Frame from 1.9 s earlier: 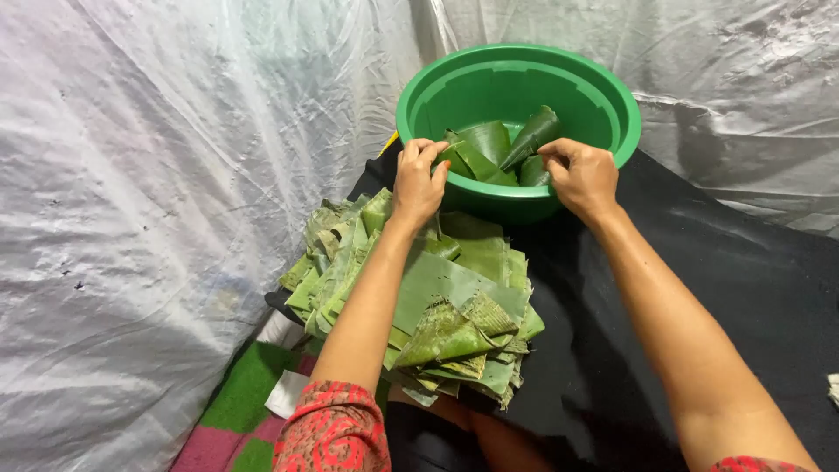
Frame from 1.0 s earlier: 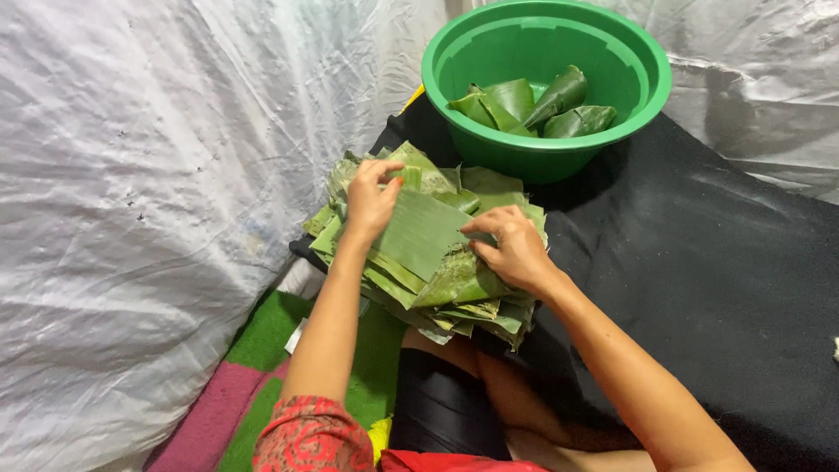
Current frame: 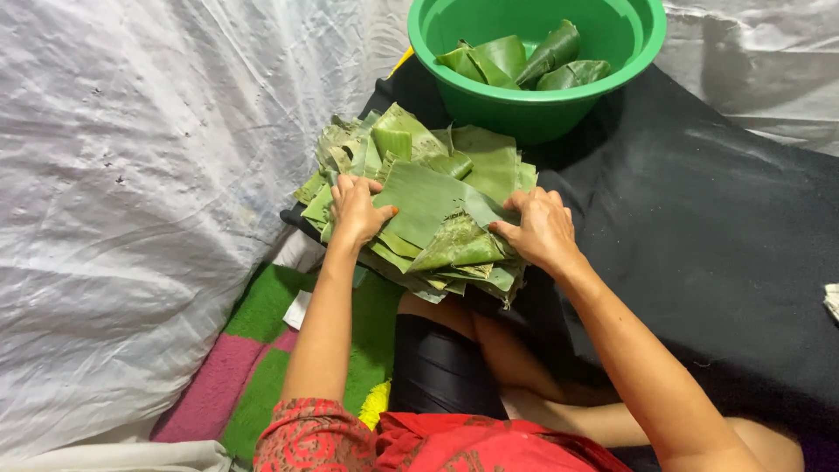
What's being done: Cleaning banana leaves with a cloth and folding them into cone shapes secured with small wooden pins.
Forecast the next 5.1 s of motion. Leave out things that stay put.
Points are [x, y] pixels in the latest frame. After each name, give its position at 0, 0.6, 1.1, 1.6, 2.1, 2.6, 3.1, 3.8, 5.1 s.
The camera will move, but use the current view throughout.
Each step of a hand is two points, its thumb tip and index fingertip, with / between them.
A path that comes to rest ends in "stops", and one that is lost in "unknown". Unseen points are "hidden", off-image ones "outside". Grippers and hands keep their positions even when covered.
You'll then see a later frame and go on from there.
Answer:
rectangular banana leaf piece: [443, 203] [493, 210] [581, 217] [716, 240] [811, 274] [799, 282] [813, 274] [831, 262] [787, 270]
left hand: [396, 212]/[379, 192] [445, 212]/[417, 173] [472, 170]/[480, 168] [572, 190]/[587, 185] [651, 217]/[667, 212] [647, 230]/[671, 210] [655, 240]/[675, 214] [658, 243]/[674, 201] [642, 247]/[670, 213]
right hand: [498, 226]/[507, 211] [545, 195]/[549, 181] [622, 226]/[650, 193] [744, 247]/[776, 230] outside [807, 317]/[821, 279] [834, 318]/[834, 297] outside [817, 332]/[812, 300]

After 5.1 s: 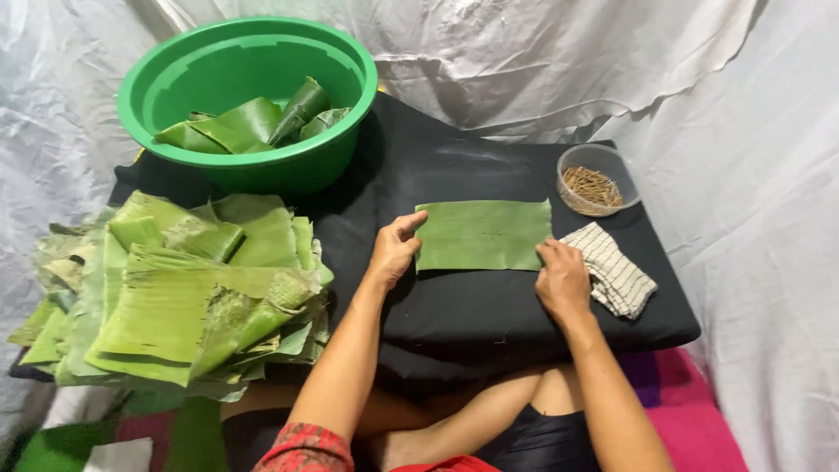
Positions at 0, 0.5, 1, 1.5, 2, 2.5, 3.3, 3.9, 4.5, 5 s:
white checked cloth: [612, 270] [607, 274] [556, 226] [473, 239] [444, 245] [501, 236] [453, 244] [500, 242] [535, 254] [479, 233]
left hand: [416, 248]/[426, 213] [414, 247]/[423, 212] [414, 250]/[424, 213] [415, 250]/[420, 223] [417, 249]/[423, 222] [418, 250]/[420, 222] [419, 248]/[427, 232] stops
right hand: [548, 269]/[537, 247] [567, 269]/[566, 251] [559, 250]/[545, 222] [469, 261]/[465, 238] [442, 267]/[433, 247] [499, 256]/[496, 238] [453, 264]/[445, 247] [504, 259]/[493, 247] [548, 273]/[529, 262] [487, 247]/[473, 238]

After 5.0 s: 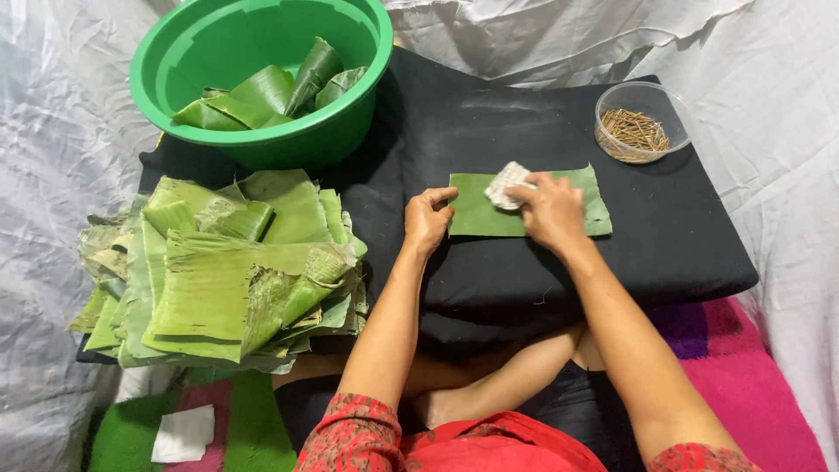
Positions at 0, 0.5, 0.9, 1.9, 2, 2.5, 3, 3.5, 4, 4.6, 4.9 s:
white checked cloth: [515, 190] [506, 197] [547, 213] [534, 197] [516, 216] [525, 219] [559, 200] [468, 197] [527, 198] [557, 199] [468, 200]
left hand: [454, 212]/[459, 192] [454, 213]/[457, 192] [454, 212]/[457, 192] [455, 212]/[456, 191] [455, 211]/[455, 191] [453, 214]/[456, 193] [581, 239]/[573, 199] [472, 216]/[481, 205] [523, 213]/[533, 209] [553, 211]/[558, 212] [464, 213]/[470, 215]
right hand: [525, 203]/[509, 196] [525, 213]/[504, 209] [568, 229]/[547, 225] [537, 197]/[533, 181] [517, 201]/[515, 197] [597, 202]/[593, 179] [603, 205]/[593, 183] [607, 206]/[594, 182] [608, 204]/[596, 181] [607, 204]/[593, 180] [604, 206]/[589, 182]

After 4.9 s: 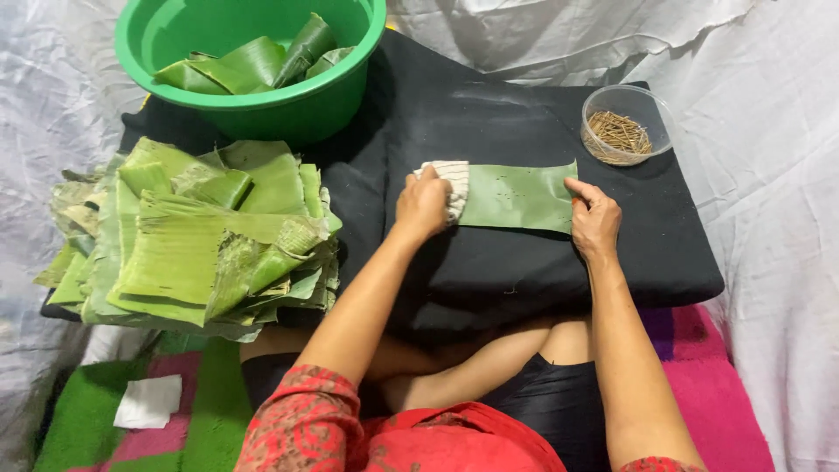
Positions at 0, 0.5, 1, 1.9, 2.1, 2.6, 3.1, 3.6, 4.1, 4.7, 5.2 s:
white checked cloth: [446, 187] [509, 191] [494, 182] [516, 190] [517, 195] [502, 201] [608, 199] [599, 239] [617, 200] [490, 190] [467, 185]
left hand: [439, 199]/[445, 202] [500, 205]/[504, 208] [487, 193]/[492, 195] [516, 198]/[517, 198] [520, 210]/[524, 195] [432, 203]/[428, 183] [426, 203]/[430, 190] [420, 194]/[424, 183] [424, 203]/[415, 169] [429, 209]/[427, 178] [422, 209]/[430, 174]
right hand: [576, 203]/[564, 179] [579, 202]/[567, 179] [577, 201]/[563, 178] [577, 201]/[564, 177] [577, 202]/[564, 179] [480, 213]/[495, 191] [595, 219]/[595, 199] [575, 189]/[574, 183] [611, 216]/[613, 184] [497, 215]/[480, 194] [478, 210]/[457, 194]

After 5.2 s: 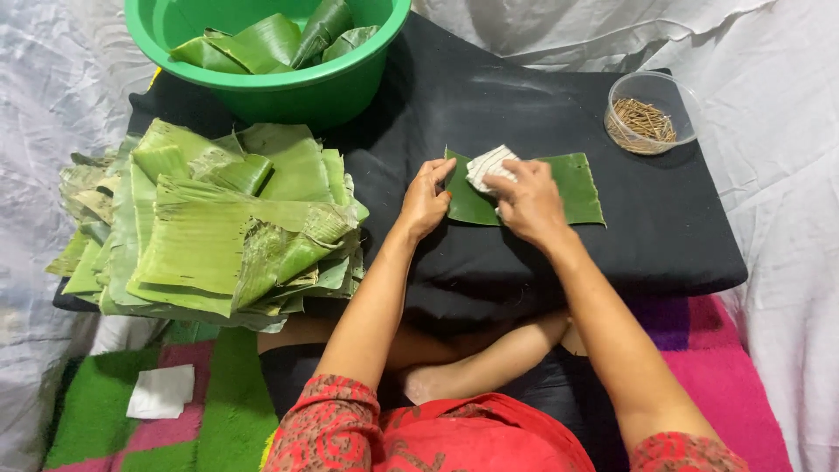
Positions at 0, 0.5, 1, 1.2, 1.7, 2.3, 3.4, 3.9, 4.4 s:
white checked cloth: [496, 174] [549, 167] [570, 173] [520, 191] [522, 192] [522, 192] [537, 176] [538, 172] [487, 178]
left hand: [450, 198]/[459, 163] [446, 186]/[454, 164] [443, 187]/[452, 166] [442, 188]/[451, 167] [446, 191]/[452, 169] [446, 193]/[452, 168] [532, 200]/[545, 195] [535, 194]/[548, 188] [483, 203]/[496, 197]
right hand: [506, 201]/[486, 184] [556, 195]/[543, 177] [569, 194]/[565, 177] [538, 176]/[536, 158] [589, 185]/[598, 168] [584, 194]/[585, 169] stops

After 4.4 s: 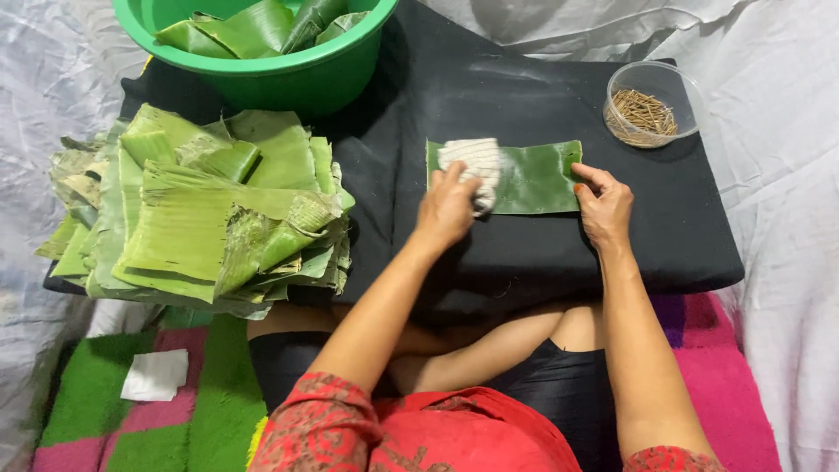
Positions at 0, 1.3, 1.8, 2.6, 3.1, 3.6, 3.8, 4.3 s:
white checked cloth: [472, 169] [530, 174] [427, 166] [433, 163] [499, 174] [497, 175] [490, 165] [614, 170]
left hand: [466, 195]/[479, 189] [522, 194]/[532, 195] [425, 192]/[431, 185] [430, 188]/[438, 185] [495, 190]/[490, 162] [435, 186]/[443, 166] [431, 184]/[442, 163] [419, 177]/[432, 158]
right hand: [575, 190]/[571, 166] [569, 193]/[567, 168] [573, 192]/[570, 167] [576, 192]/[572, 168] [566, 193]/[562, 170] [551, 173]/[551, 160] [459, 193]/[472, 166] [600, 203]/[592, 176]

